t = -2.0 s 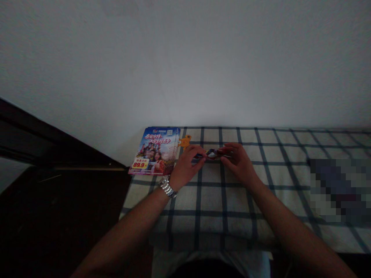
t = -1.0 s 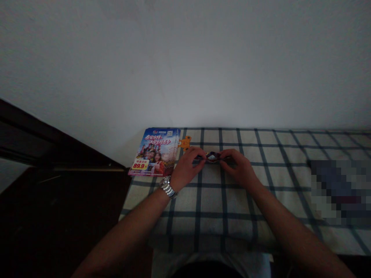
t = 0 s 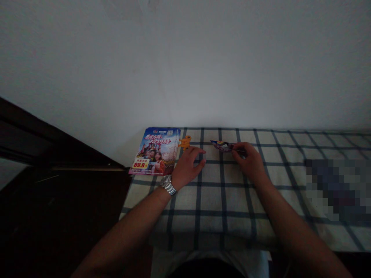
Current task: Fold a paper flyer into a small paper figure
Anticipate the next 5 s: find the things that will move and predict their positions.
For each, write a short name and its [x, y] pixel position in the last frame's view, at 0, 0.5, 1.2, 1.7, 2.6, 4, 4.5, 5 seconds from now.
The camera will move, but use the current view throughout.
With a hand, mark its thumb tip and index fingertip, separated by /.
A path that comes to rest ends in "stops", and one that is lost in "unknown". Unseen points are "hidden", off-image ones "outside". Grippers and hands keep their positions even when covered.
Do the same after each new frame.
small folded paper boat: [223, 147] [241, 140] stops
left hand: [204, 160]/[206, 154] [205, 163]/[207, 158] [205, 163]/[207, 159] [205, 163]/[207, 159] [205, 166]/[207, 161] [154, 176]/[157, 166] [152, 174]/[157, 166] [156, 165]/[158, 163]
right hand: [233, 152]/[234, 149] [248, 145]/[249, 143] [250, 143]/[252, 138] [228, 158]/[225, 153] [223, 162]/[220, 156] stops

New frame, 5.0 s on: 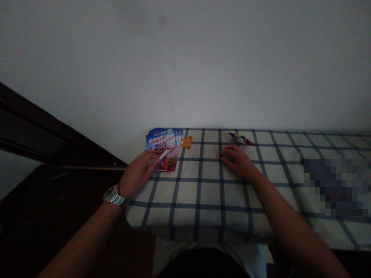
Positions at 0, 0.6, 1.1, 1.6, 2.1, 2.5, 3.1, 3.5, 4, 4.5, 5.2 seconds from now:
single printed paper flyer: [162, 148] [198, 154] [208, 156] [208, 155] [207, 153] [208, 152] [207, 157] [208, 160] [208, 161] [210, 165] [210, 166]
left hand: [159, 162]/[161, 161] [205, 176]/[208, 175] [215, 180]/[216, 171] [208, 184]/[209, 165] [206, 168]/[208, 164] [206, 165]/[207, 164] [204, 163]/[205, 160] [204, 162]/[206, 159] [203, 163]/[206, 151] stops
right hand: [223, 159]/[220, 156] [226, 156]/[223, 153] [220, 163]/[218, 156] [220, 163]/[218, 157] [220, 164]/[218, 158] [219, 167]/[216, 164] [221, 162]/[220, 162] [219, 163]/[219, 162] [218, 163]/[218, 162] [220, 162]/[219, 162] [219, 163]/[218, 158]

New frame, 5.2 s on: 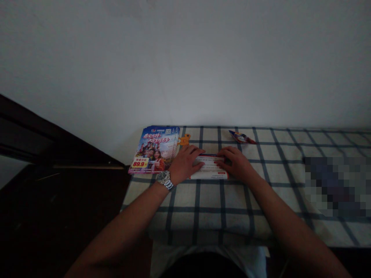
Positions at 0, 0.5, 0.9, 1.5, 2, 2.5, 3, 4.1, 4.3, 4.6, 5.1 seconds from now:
left hand: [203, 163]/[205, 153] [204, 163]/[205, 156] [204, 163]/[204, 155] [204, 163]/[203, 156] [204, 163]/[202, 156] [203, 163]/[201, 155] [203, 163]/[201, 156] [202, 163]/[201, 154] [203, 163]/[202, 155] [205, 164]/[208, 162] [204, 164]/[207, 163]

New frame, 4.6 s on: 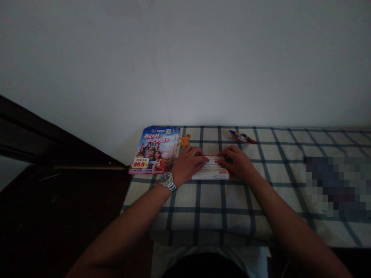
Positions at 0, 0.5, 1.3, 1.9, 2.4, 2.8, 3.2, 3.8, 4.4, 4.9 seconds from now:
left hand: [205, 164]/[208, 162] [205, 164]/[208, 163] [209, 171]/[213, 163] [208, 170]/[213, 164] [208, 171]/[213, 164] [208, 174]/[213, 164] stops
right hand: [220, 161]/[219, 157] [220, 161]/[219, 158] [220, 161]/[218, 157] [218, 166]/[212, 162] [215, 173]/[212, 166] [215, 173]/[213, 166] [214, 173]/[213, 166] [213, 177]/[211, 164] [212, 179]/[210, 164] [211, 179]/[210, 164]

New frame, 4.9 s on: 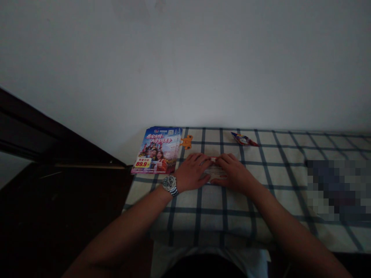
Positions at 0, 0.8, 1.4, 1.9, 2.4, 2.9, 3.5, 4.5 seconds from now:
single printed paper flyer: [212, 171] [212, 170] [212, 171] [212, 170] [212, 171] [212, 170] [209, 160] [213, 171]
left hand: [210, 176]/[213, 164] [210, 181]/[214, 164] [210, 182]/[214, 164] [209, 181]/[214, 163] [209, 182]/[214, 164] [209, 181]/[214, 162] [208, 165]/[208, 156] [210, 184]/[214, 173]
right hand: [213, 181]/[212, 165] [212, 181]/[213, 165] [211, 181]/[212, 165] [212, 182]/[213, 166] [212, 181]/[213, 166] [213, 181]/[212, 164] [221, 167]/[214, 163] [219, 173]/[214, 167]

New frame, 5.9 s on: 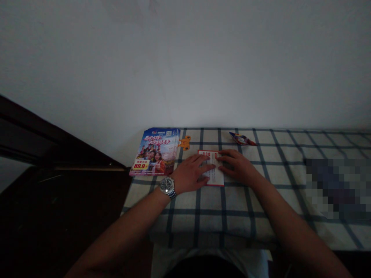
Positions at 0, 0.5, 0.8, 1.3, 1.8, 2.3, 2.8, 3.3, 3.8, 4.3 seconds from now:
left hand: [208, 179]/[215, 167] [215, 181]/[221, 170] [215, 180]/[222, 170] [215, 181]/[222, 169] [214, 180]/[224, 170] [215, 181]/[224, 170] [215, 181]/[224, 171] [215, 181]/[224, 170] [215, 181]/[224, 170] [215, 181]/[218, 168]
right hand: [221, 168]/[217, 160] [224, 165]/[218, 162] [223, 164]/[218, 162] [223, 165]/[218, 161] [224, 165]/[221, 163] [224, 158]/[222, 158] [223, 151]/[222, 153] [225, 152]/[225, 153] [224, 159]/[224, 160] [225, 166]/[225, 165]

